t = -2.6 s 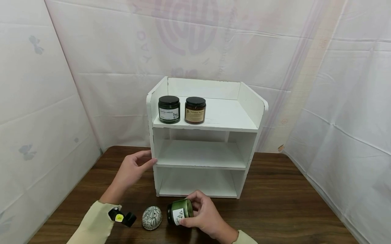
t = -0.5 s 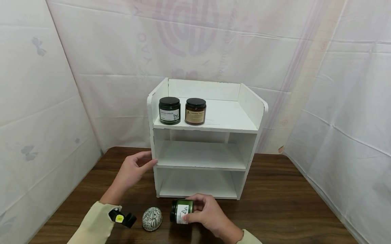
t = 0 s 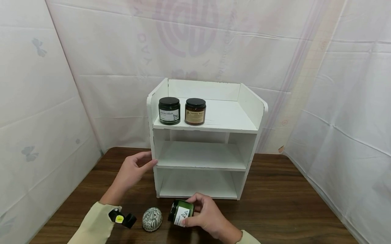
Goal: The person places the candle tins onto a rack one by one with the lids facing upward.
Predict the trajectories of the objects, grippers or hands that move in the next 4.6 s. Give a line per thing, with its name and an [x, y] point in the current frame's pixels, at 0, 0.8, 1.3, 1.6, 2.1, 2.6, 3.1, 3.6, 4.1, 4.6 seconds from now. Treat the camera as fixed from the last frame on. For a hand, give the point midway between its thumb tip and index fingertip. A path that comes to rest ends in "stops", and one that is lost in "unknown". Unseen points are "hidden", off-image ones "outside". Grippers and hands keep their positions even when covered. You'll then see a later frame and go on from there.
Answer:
green candle jar with black lid: [181, 213] [182, 212] [183, 209] [184, 207] [186, 208] [187, 207] [189, 205] stops
right hand: [178, 215] [177, 214] [177, 212] [177, 211] [180, 210] [181, 211] [182, 208] stops

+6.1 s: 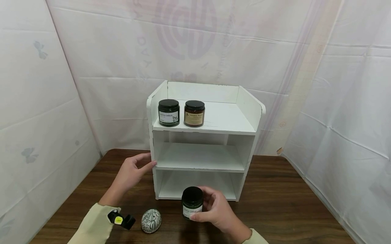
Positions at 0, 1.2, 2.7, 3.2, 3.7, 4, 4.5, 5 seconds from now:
green candle jar with black lid: [192, 203] [197, 194] [201, 182] [204, 177] [207, 170] [208, 166] [209, 159] [209, 153]
right hand: [185, 205] [190, 195] [194, 183] [197, 177] [200, 171] [201, 167] [202, 160] [204, 152]

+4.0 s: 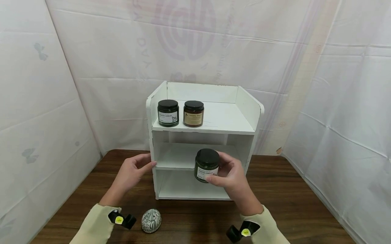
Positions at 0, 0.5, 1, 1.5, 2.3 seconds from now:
green candle jar with black lid: [207, 166] [208, 159] [208, 152] [209, 145] [212, 135]
right hand: [200, 167] [201, 159] [203, 152] [204, 145] [207, 135]

